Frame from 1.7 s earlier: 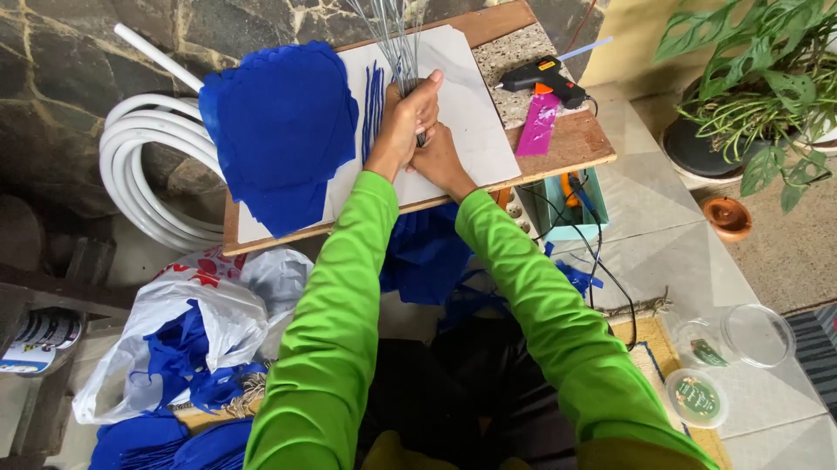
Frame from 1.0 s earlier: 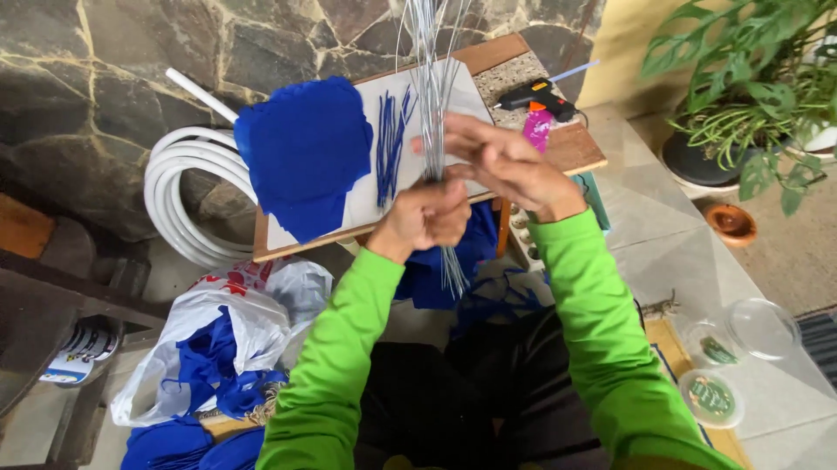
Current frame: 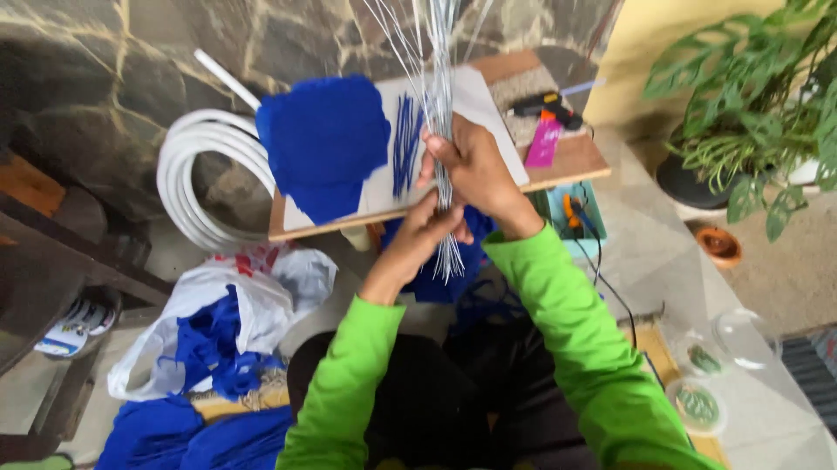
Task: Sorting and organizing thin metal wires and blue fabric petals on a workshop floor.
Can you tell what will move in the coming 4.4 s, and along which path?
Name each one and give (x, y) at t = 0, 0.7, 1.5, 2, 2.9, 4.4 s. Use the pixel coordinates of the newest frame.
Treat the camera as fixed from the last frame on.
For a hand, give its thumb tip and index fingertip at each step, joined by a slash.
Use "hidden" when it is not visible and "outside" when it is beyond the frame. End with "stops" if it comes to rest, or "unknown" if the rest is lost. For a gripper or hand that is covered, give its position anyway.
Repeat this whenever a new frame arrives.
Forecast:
bundle of thin silver wires: (442, 111) (420, 105) (434, 124) (434, 131) (607, 321) (333, 279)
left hand: (463, 207)/(466, 206) (431, 198)/(459, 211) (425, 205)/(445, 188) (422, 215)/(435, 195) (523, 351)/(513, 347) (365, 310)/(374, 315)
right hand: (427, 140)/(421, 146) (428, 159)/(429, 146) (452, 154)/(451, 153) (445, 159)/(445, 157) (605, 283)/(601, 319) (459, 328)/(457, 316)

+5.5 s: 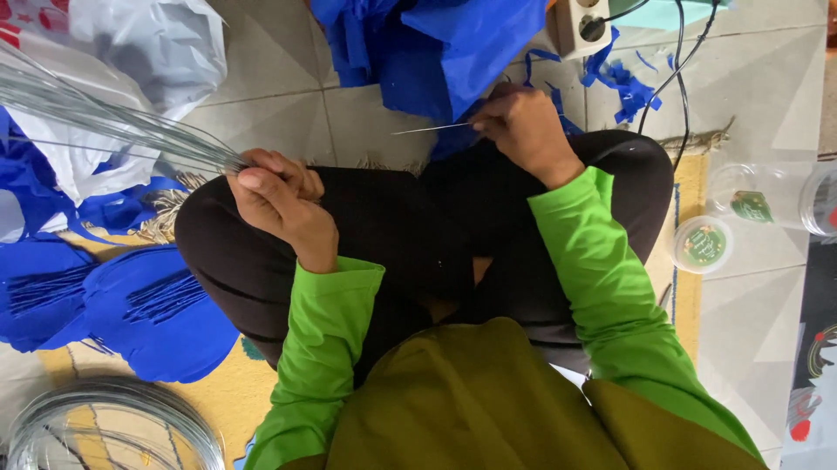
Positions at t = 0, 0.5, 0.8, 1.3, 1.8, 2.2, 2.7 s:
bundle of thin silver wires: (118, 124) (147, 98) (161, 92) (239, 91) (316, 93) (350, 67) (339, 2)
single thin silver wire: (468, 124) (539, 65) (524, 99) (424, 115) (432, 126) (403, 60) (397, 40)
left hand: (245, 178)/(277, 166) (260, 163)/(293, 155) (269, 162)/(300, 160) (288, 155)/(327, 168) (341, 155)/(360, 172) (372, 161)/(385, 176) (366, 163)/(403, 172)
right hand: (485, 129)/(473, 118) (530, 69)/(534, 61) (545, 66)/(544, 60) (412, 159)/(414, 154) (437, 89)/(440, 63) (389, 91)/(389, 67) (381, 106)/(375, 77)

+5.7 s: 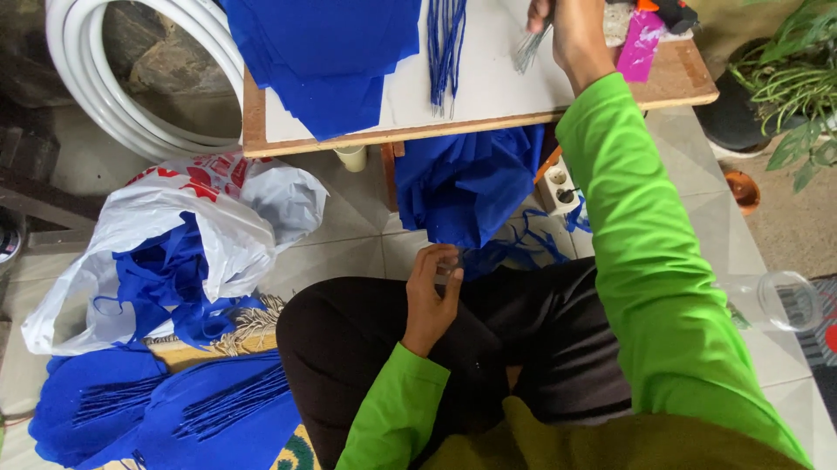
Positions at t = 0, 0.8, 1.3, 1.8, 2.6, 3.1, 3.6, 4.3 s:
bundle of thin silver wires: (556, 7) (634, 28) (617, 52) (628, 51) (640, 40) (680, 45) (648, 84) (600, 141)
single thin silver wire: hidden hidden hidden hidden (517, 182) (540, 160) (463, 193) (532, 206)
left hand: (463, 266)/(457, 253) (513, 168)/(521, 143) (515, 175)/(506, 167) (500, 196)/(492, 189) (486, 239)/(479, 238) (448, 285)/(445, 283) (449, 258)/(445, 268) (528, 258)/(514, 257)
right hand: outside/(545, 9) (600, 5)/(605, 58) (569, 43)/(580, 97) (585, 36)/(588, 92) (615, 12)/(612, 64) outside/(704, 20) unknown

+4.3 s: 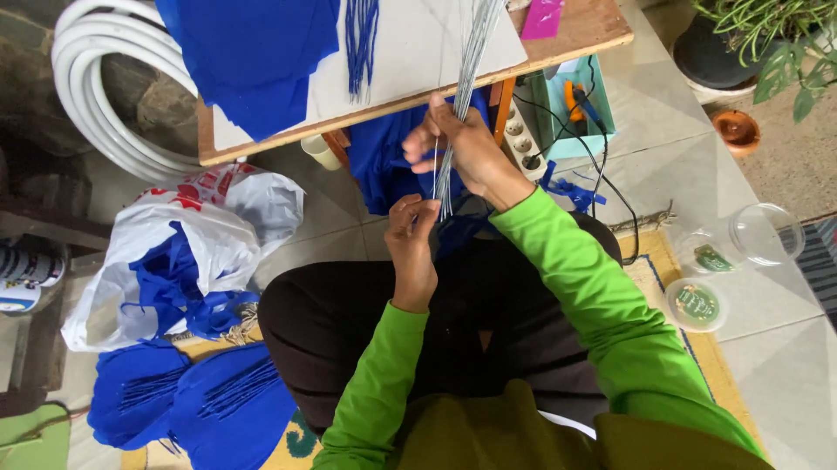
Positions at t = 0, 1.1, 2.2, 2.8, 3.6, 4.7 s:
bundle of thin silver wires: (467, 81) (394, 152) (407, 166) (416, 217) (432, 230) (587, 191)
left hand: (439, 202)/(432, 205) (412, 159)/(434, 169) (416, 186)/(429, 162) (429, 246)/(439, 226) (444, 249)/(452, 230) (597, 207)/(609, 199)
right hand: (438, 91)/(432, 135) (421, 213)/(420, 214) (441, 229)/(427, 233) (448, 279)/(438, 285) (455, 295)/(447, 298) (559, 245)/(556, 235)

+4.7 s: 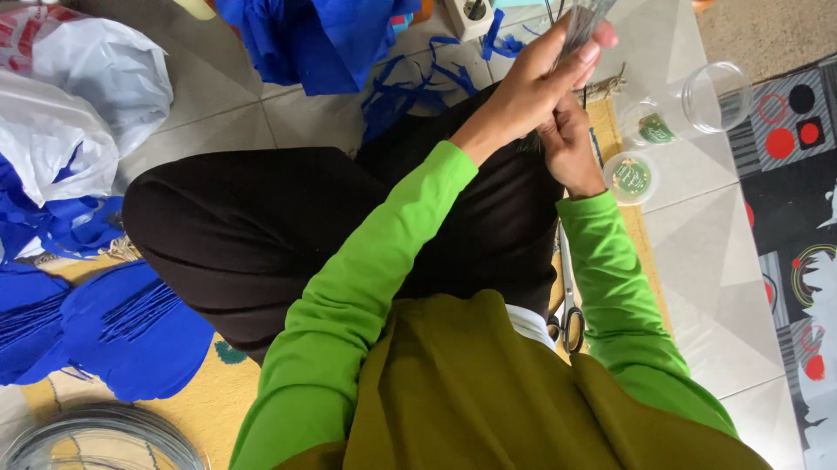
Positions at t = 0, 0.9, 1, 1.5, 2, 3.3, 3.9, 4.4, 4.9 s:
bundle of thin silver wires: (579, 33) (588, 19) outside (576, 8) outside (424, 10) outside outside outside
left hand: (593, 56)/(610, 44) (564, 75)/(577, 87) (560, 79)/(574, 89) (549, 91)/(562, 105) (510, 50)/(525, 75) (440, 97)/(446, 112) (363, 99)/(366, 131) (322, 96)/(305, 53) (219, 82)/(219, 60)
right hand: (532, 114)/(529, 101) (542, 162)/(551, 129) (539, 165)/(548, 132) (537, 168)/(550, 133) (549, 170)/(576, 137) (496, 107)/(515, 42) (328, 39)/(316, 37) outside outside

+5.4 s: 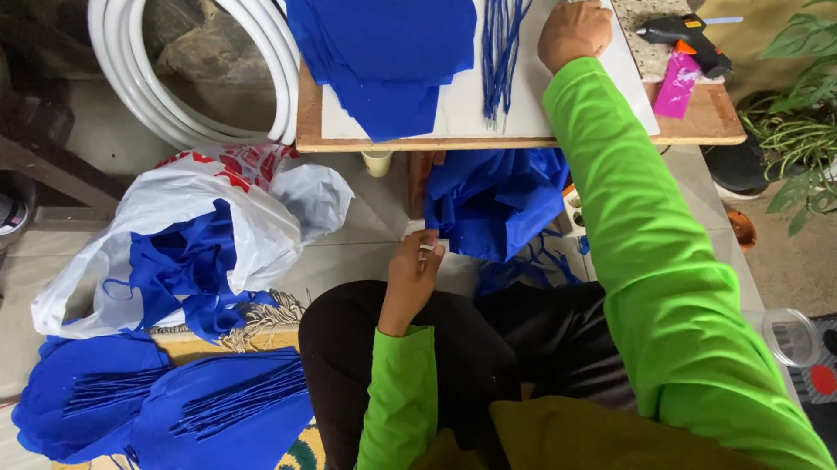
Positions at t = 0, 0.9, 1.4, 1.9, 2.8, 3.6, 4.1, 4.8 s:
bundle of thin silver wires: (578, 10) (572, 31) (572, 31) (572, 31) (572, 31) (572, 31) hidden hidden
bunch of blue-wrapped wires: (500, 55) (514, 26) (510, 41) (545, 67) (260, 392) outside outside outside
left hand: (441, 249)/(436, 234) (446, 256)/(438, 239) (443, 255)/(433, 237) (435, 258)/(428, 240) (330, 368)/(304, 387) (305, 357)/(308, 386) (270, 336)/(263, 305) outside
right hand: (565, 34)/(581, 24) (513, 29)/(518, 23) (513, 24)/(518, 32) outside/(511, 14) (309, 392)/(288, 367) outside (320, 388)/(294, 331) (192, 437)/(170, 425)

